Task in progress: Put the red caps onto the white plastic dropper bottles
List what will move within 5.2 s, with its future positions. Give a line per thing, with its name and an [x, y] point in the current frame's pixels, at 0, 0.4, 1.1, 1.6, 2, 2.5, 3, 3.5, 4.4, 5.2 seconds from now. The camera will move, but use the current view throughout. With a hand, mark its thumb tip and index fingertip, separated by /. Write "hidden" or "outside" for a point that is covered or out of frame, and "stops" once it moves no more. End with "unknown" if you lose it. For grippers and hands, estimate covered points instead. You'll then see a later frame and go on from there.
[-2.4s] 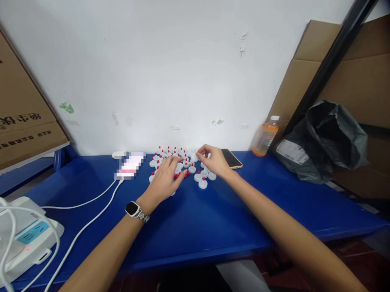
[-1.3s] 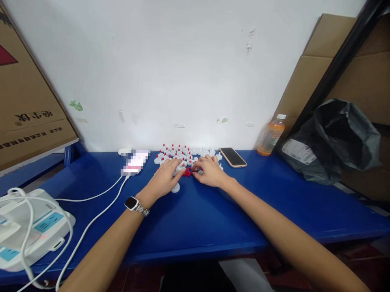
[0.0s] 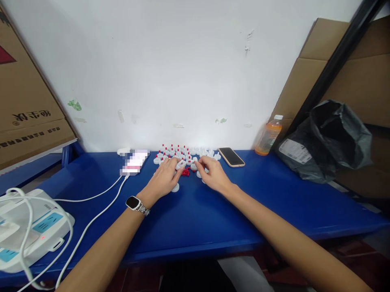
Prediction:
white plastic dropper top: [180, 165] [186, 167] [191, 170] [193, 172] [187, 169] [186, 167] [188, 170] [200, 153] hidden hidden
white plastic dropper top: hidden hidden hidden hidden hidden hidden hidden hidden [193, 150] [181, 162]
small red cap: hidden hidden hidden hidden hidden [195, 161] [191, 163] [204, 149] hidden hidden
left hand: [184, 168]/[182, 166] [191, 171]/[189, 168] [195, 174]/[194, 170] [197, 176]/[196, 173] [192, 173]/[191, 169] [190, 172]/[189, 167] [193, 175]/[193, 168] [193, 168]/[191, 151] [187, 162]/[189, 160] [184, 166]/[184, 161]
right hand: [197, 163]/[198, 170] [207, 138]/[206, 150] [207, 167]/[210, 173] [207, 187]/[209, 187] [200, 186]/[202, 182] [195, 163]/[195, 165] [192, 163]/[196, 167] [202, 151]/[207, 154] [195, 149]/[195, 148] [189, 169]/[189, 166]

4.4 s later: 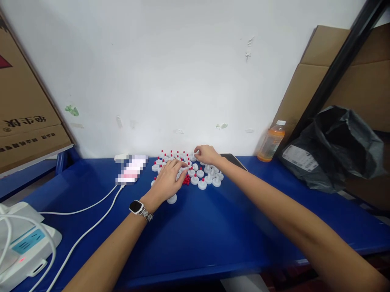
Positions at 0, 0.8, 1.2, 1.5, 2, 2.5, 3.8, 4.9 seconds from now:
white plastic dropper top: [193, 157] [180, 171] [181, 172] [182, 173] [183, 169] [186, 172] [196, 186] [198, 187]
small red cap: hidden hidden hidden hidden [193, 165] [191, 165] [197, 180] hidden
right hand: [196, 155]/[195, 154] [189, 177]/[189, 174] [189, 184]/[192, 182] [187, 185]/[192, 182] [193, 165]/[193, 165] [193, 165]/[190, 165] [198, 180]/[197, 179] [185, 167]/[185, 168]

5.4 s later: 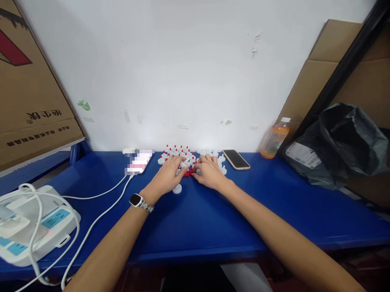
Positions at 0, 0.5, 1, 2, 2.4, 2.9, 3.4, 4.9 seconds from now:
white plastic dropper top: [184, 165] [185, 165] [190, 168] [187, 164] [187, 165] [194, 167] [192, 166] [199, 160]
left hand: [188, 167]/[187, 162] [189, 167]/[188, 162] [195, 171]/[195, 166] [190, 168]/[190, 163] [192, 168]/[191, 162] [198, 172]/[199, 168] [195, 169]/[195, 167] [194, 166]/[195, 162]
right hand: [193, 174]/[195, 173] [197, 163]/[197, 165] [207, 160]/[210, 169] [196, 146]/[198, 163] [197, 149]/[204, 162] [199, 148]/[205, 161] [196, 152]/[200, 164] [203, 156]/[202, 157]

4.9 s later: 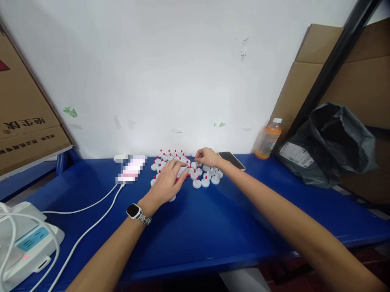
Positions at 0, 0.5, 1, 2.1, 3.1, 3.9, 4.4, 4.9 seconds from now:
white plastic dropper top: hidden hidden hidden [194, 163] [182, 164] [175, 169] [183, 173] [183, 172]
small red cap: hidden hidden hidden hidden hidden [185, 174] [188, 167] [186, 166]
left hand: [188, 172]/[189, 168] [187, 171]/[189, 170] [187, 173]/[188, 174] [191, 168]/[191, 169] [185, 170]/[184, 160] [179, 170]/[178, 169] [187, 176]/[184, 179] [186, 177]/[183, 178]
right hand: [197, 161]/[196, 161] [193, 167]/[191, 164] [193, 163]/[192, 164] [197, 162]/[195, 163] [186, 158]/[186, 162] [185, 176]/[186, 177] [188, 166]/[192, 167] [187, 167]/[190, 174]

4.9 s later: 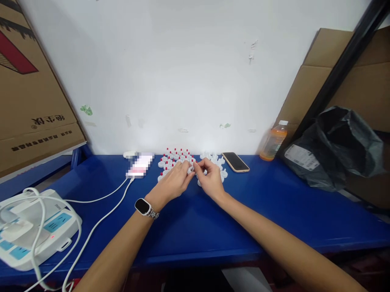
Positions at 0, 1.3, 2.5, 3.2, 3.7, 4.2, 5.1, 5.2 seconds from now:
white plastic dropper top: hidden [207, 157] [188, 167] [195, 169] [196, 170] [199, 167] [195, 155] [195, 156]
small red cap: hidden hidden [194, 165] [199, 164] [199, 165] [200, 162] [195, 151] [195, 153]
left hand: [193, 173]/[190, 175] [195, 171]/[195, 170] [190, 170]/[191, 167] [198, 173]/[200, 169] [198, 173]/[200, 172] [200, 172]/[200, 161] [192, 166]/[194, 165] [192, 166]/[194, 165]
right hand: [195, 164]/[197, 171] [208, 155]/[208, 156] [194, 167]/[193, 167] [199, 163]/[203, 167] [199, 163]/[201, 169] [200, 160]/[204, 170] [195, 153]/[195, 154] [195, 152]/[195, 153]

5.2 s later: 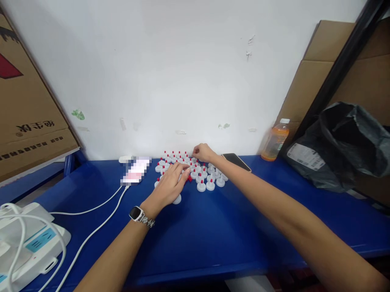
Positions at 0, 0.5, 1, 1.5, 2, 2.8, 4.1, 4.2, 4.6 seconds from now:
white plastic dropper top: hidden [202, 156] [182, 169] [182, 171] [190, 172] [192, 171] hidden hidden hidden
white plastic dropper top: hidden hidden hidden hidden hidden hidden [201, 166] [194, 173] [182, 172]
left hand: [189, 171]/[192, 170] [191, 173]/[192, 170] [184, 172]/[185, 168] [185, 173]/[186, 170] [191, 176]/[193, 172] [196, 176]/[194, 163] [201, 178]/[200, 166] [200, 178]/[199, 168] [186, 175]/[185, 172]
right hand: [193, 154]/[194, 156] [203, 153]/[202, 154] [190, 172]/[191, 172] [190, 178]/[191, 178] [196, 165]/[198, 166] [198, 164]/[202, 166] [206, 162]/[205, 163] [199, 167]/[198, 170] [193, 178]/[194, 177]

